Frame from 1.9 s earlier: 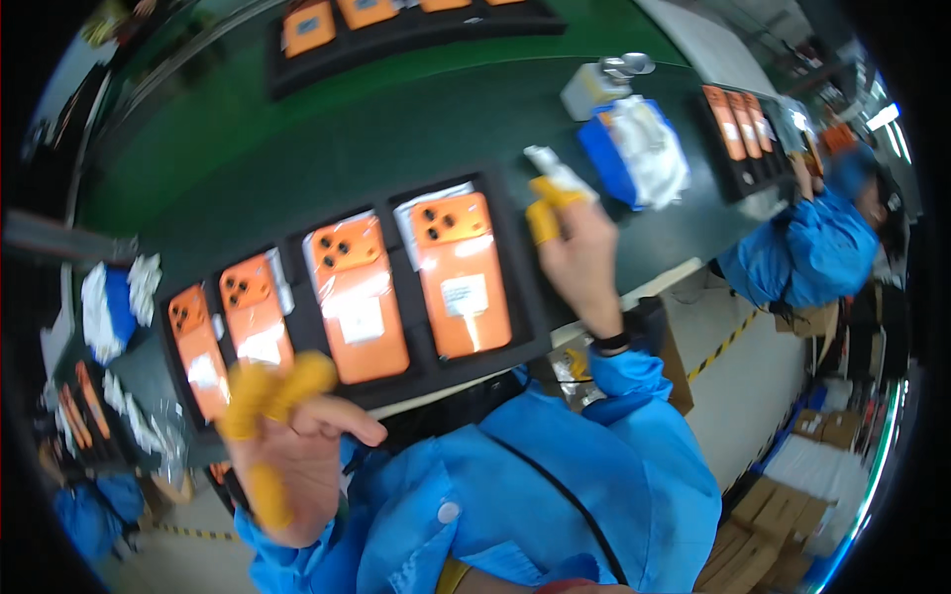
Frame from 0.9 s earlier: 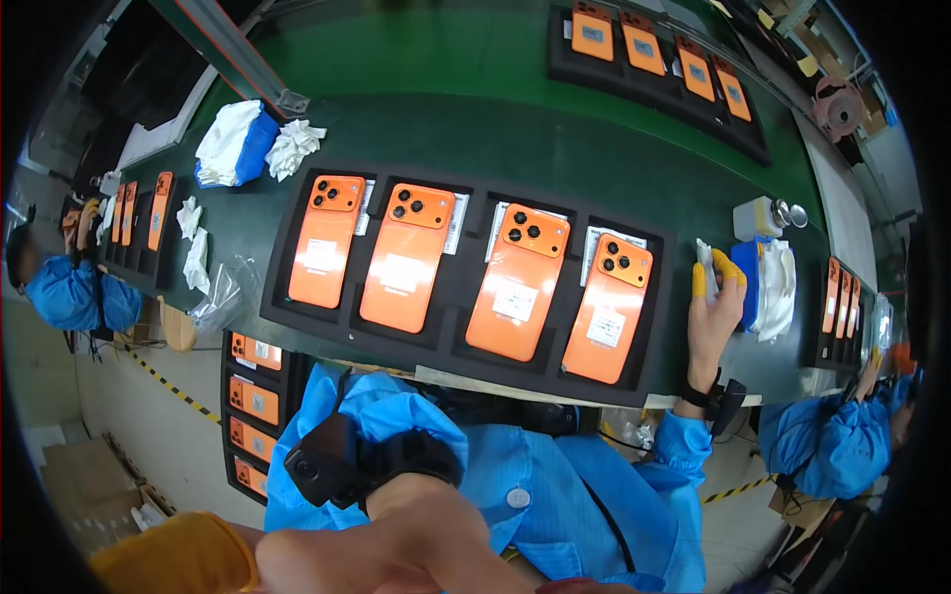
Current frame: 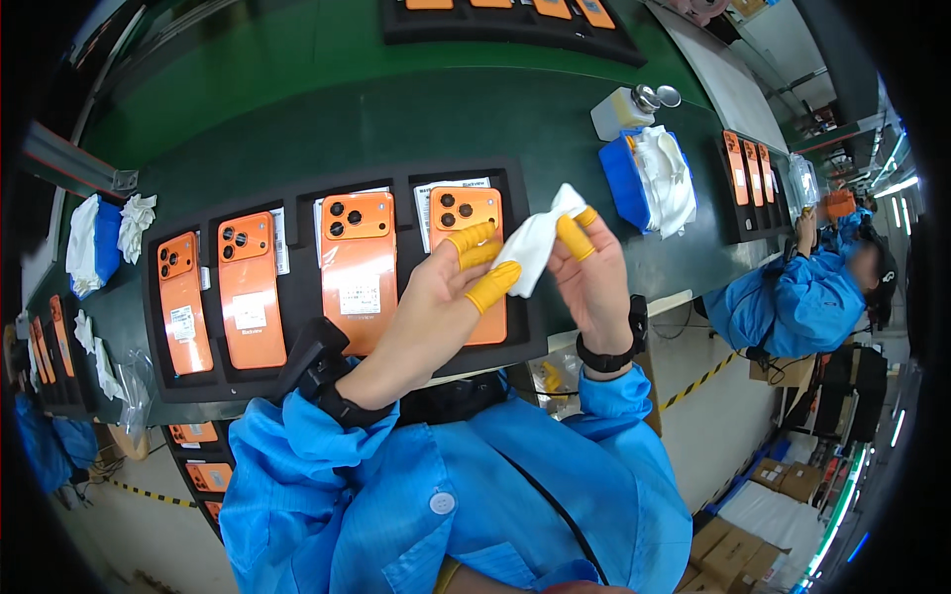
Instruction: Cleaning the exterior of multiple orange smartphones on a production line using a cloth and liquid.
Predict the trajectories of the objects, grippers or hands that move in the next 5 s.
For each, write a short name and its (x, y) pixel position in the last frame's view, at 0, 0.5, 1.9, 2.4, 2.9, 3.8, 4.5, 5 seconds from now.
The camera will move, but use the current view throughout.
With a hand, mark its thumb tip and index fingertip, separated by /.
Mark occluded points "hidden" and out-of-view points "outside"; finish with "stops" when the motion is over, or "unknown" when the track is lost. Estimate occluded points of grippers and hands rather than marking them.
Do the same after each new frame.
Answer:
white cleaning cloth: (535, 242) (508, 281) (503, 298) (519, 351) (666, 102) (647, 96) (526, 209) (479, 298)
orange smartphone: (467, 252) (467, 252) (467, 252) (467, 252) (467, 252) (478, 258) (494, 203) (500, 199)
left hand: (500, 275)/(498, 234) (483, 289)/(482, 259) (476, 283)/(499, 282) (495, 329)/(514, 334) (468, 341)/(426, 294) (478, 319)/(455, 264) (473, 281)/(451, 233) (457, 303)/(453, 294)
right hand: (566, 222)/(557, 201) (545, 274)/(537, 226) (524, 279)/(501, 221) (505, 361)/(508, 333) (678, 130)/(677, 112) (663, 117)/(651, 103) (537, 223)/(520, 200) (511, 297)/(499, 282)

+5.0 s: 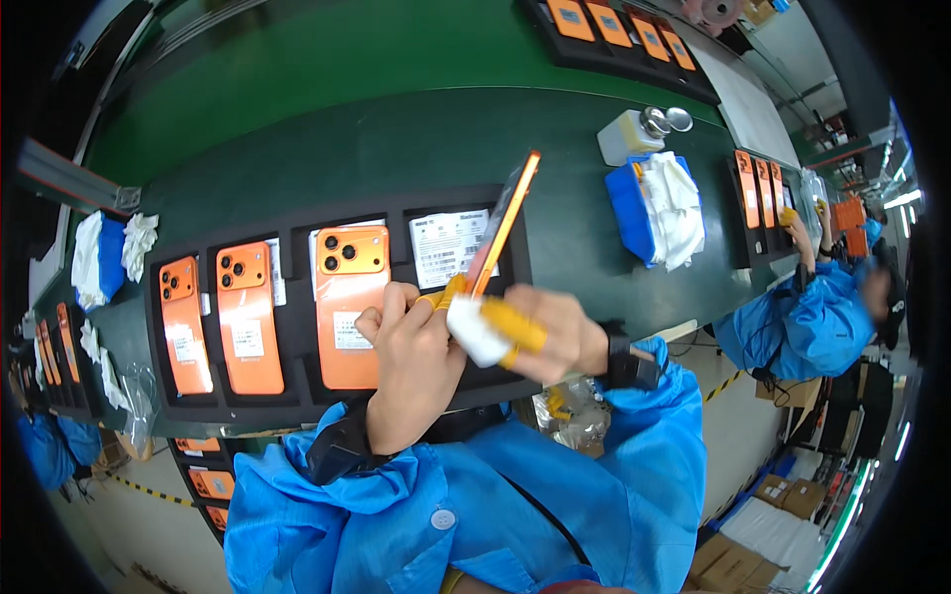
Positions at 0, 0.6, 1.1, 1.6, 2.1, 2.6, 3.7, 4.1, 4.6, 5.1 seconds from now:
white cleaning cloth: (477, 330) (529, 157) (489, 154) (516, 169) (538, 172) (551, 174) (513, 185) (544, 48) (523, 67) (508, 101)
orange smartphone: (502, 227) (492, 250) (495, 260) (456, 193) (473, 208) (451, 226) (480, 187) (494, 175) (481, 174) (470, 169)
left hand: (456, 332)/(452, 324) (491, 318)/(455, 288) (507, 237)/(476, 249) (432, 227)/(437, 196) (427, 229)/(446, 192) (432, 200)/(470, 178) (451, 166)/(479, 169) (476, 156)/(507, 149) (461, 147)/(492, 137) (442, 141)/(480, 132)
right hand: (511, 329)/(497, 314) (536, 181)/(533, 158) (495, 180)/(491, 153) (516, 208)/(510, 165) (528, 208)/(525, 169) (554, 192)/(551, 158) (517, 210)/(516, 178) (542, 87)/(535, 54) (542, 107)/(526, 66) (516, 130)/(511, 95)

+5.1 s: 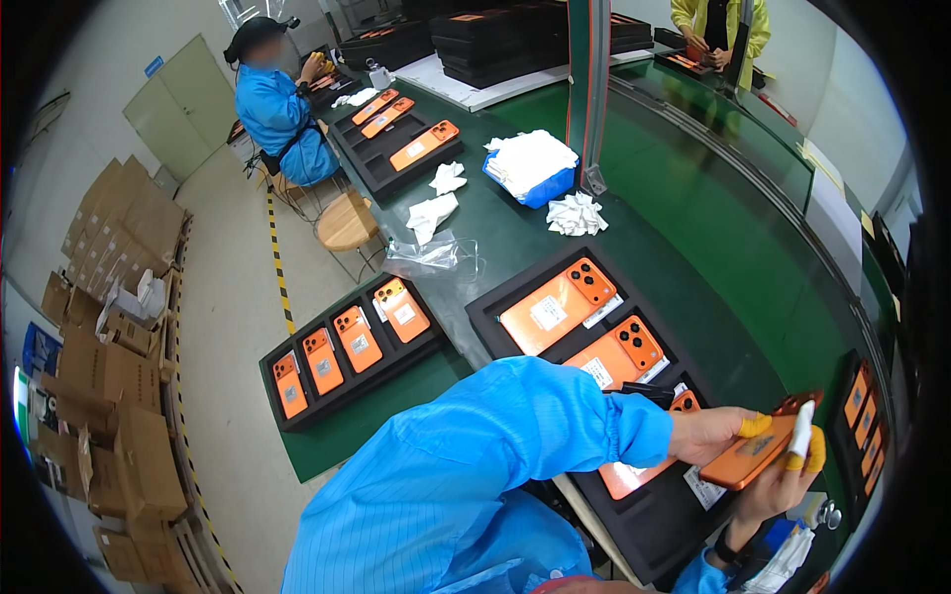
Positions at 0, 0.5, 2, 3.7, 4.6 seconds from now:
white cleaning cloth: (801, 431) (809, 424) (807, 444) (781, 411) (746, 414)
orange smartphone: (758, 444) (756, 451) (771, 406) (738, 398) (740, 391)
left hand: (766, 417)/(778, 431) (763, 426)/(774, 437) (762, 392)/(780, 400) (729, 375)/(746, 382) (729, 376)/(746, 388)
right hand: (788, 448)/(805, 430) (795, 444)/(810, 423) (788, 465)/(812, 445) (760, 436)/(779, 414) (727, 445)/(747, 426)

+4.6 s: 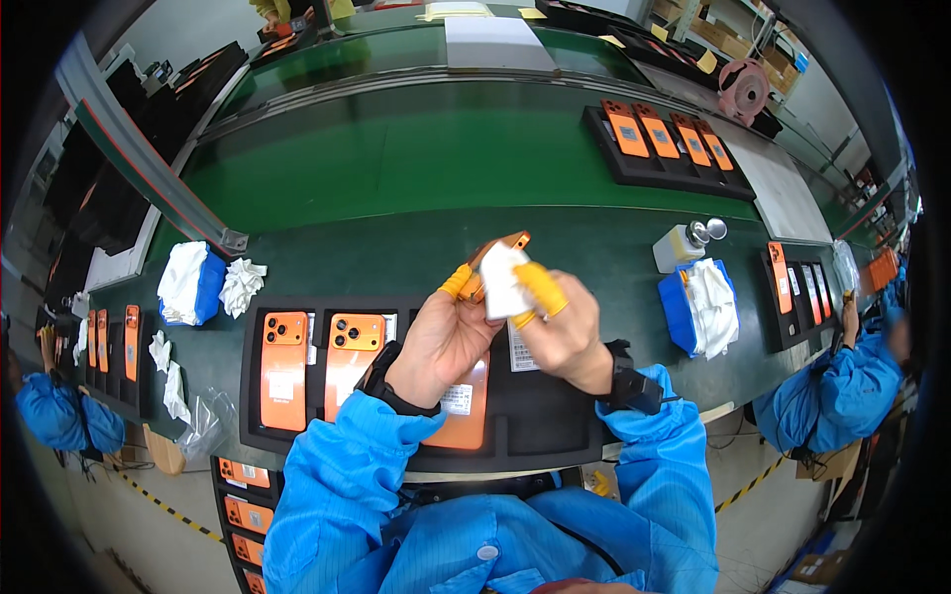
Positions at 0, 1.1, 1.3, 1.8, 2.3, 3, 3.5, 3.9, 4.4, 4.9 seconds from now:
white cleaning cloth: (504, 282) (541, 270) (540, 268) (538, 277) (543, 285) (551, 250) (515, 274) (625, 191) (624, 194) (708, 226)
orange smartphone: (487, 264) (498, 249) (480, 252) (463, 258) (464, 262) (457, 263) (474, 267) (534, 306) (556, 324) (548, 329)
left hand: (464, 265)/(490, 256) (492, 258)/(506, 241) (475, 256)/(486, 251) (473, 267)/(464, 267) (480, 267)/(459, 266) (438, 254)/(449, 256) (446, 259)/(472, 253) (528, 305)/(518, 278) (547, 339)/(527, 298) (430, 431)/(392, 404)
right hand: (518, 318)/(513, 291) (531, 289)/(538, 270) (541, 288)/(540, 269) (543, 294)/(542, 281) (552, 303)/(550, 288) (537, 277)/(539, 257) (525, 315)/(523, 293) (631, 218)/(627, 189) (640, 236)/(636, 210) (720, 246)/(714, 236)

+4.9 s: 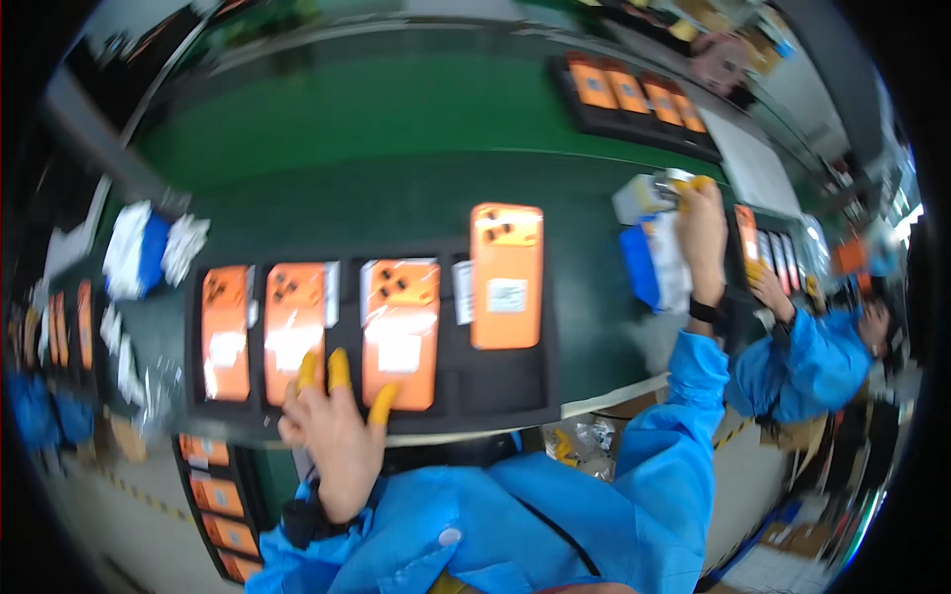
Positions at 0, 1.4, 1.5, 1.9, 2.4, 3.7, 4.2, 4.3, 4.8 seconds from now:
white cleaning cloth: (676, 184) (413, 352) (425, 332) (409, 350) (437, 256) (447, 175) (456, 175) (461, 163) (426, 178)
orange smartphone: (400, 334) (445, 274) (444, 275) (438, 276) (423, 280) (383, 220) (378, 214) (393, 243) (397, 275)
left hand: (379, 394)/(338, 366) (400, 371)/(395, 364) (401, 367)/(394, 359) (399, 365)/(391, 357) (395, 351)/(386, 339) (370, 238)/(360, 209) (372, 237)/(363, 214) (380, 244)/(390, 213) (370, 246)/(411, 242)
right hand: (688, 205)/(682, 194) (448, 369)/(437, 356) (459, 349)/(457, 339) (447, 358)/(445, 352) (456, 299)/(451, 287) (462, 224)/(442, 186) (461, 226)/(442, 189) (483, 194)/(457, 157) (445, 223)/(421, 189)

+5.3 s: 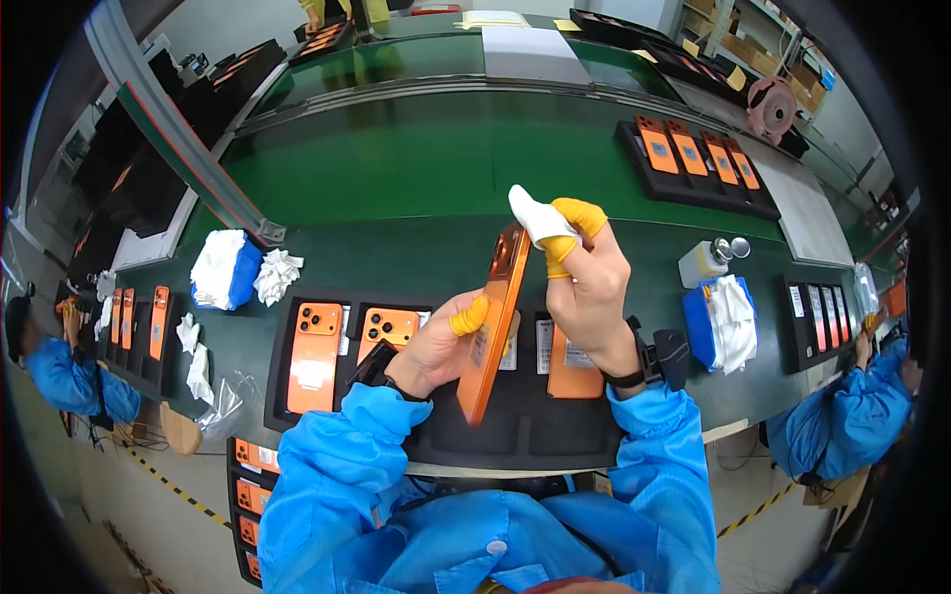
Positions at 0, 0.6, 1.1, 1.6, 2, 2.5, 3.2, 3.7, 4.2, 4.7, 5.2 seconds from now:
white cleaning cloth: (538, 218) (495, 265) (508, 241) (467, 314) (503, 258) (517, 245) (602, 194) (740, 250) (748, 243) (523, 279) (440, 264)
orange smartphone: (493, 322) (479, 285) (473, 280) (463, 268) (461, 267) (469, 279) (497, 331) stops
orange smartphone: (383, 345) (383, 345) (383, 345) (383, 345) (383, 345) (383, 345) (383, 345) (383, 345) (395, 374) (385, 334) (397, 344)
left hand: (477, 300)/(511, 305) (457, 271)/(493, 274) (446, 274)/(476, 268) (438, 278)/(467, 271) (440, 274)/(459, 266) (444, 274)/(469, 265) (423, 356)/(411, 331) (378, 407)/(341, 382) (410, 418)/(389, 393) (403, 393)/(395, 398) (417, 398)/(404, 399)
right hand: (548, 254)/(530, 225) (506, 303)/(493, 279) (513, 275)/(497, 248) (493, 352)/(480, 330) (513, 299)/(506, 275) (539, 282)/(533, 265) (611, 223)/(601, 199) (740, 271)/(736, 258) (750, 264)/(745, 246) (553, 307)/(529, 289) (460, 307)/(451, 297)

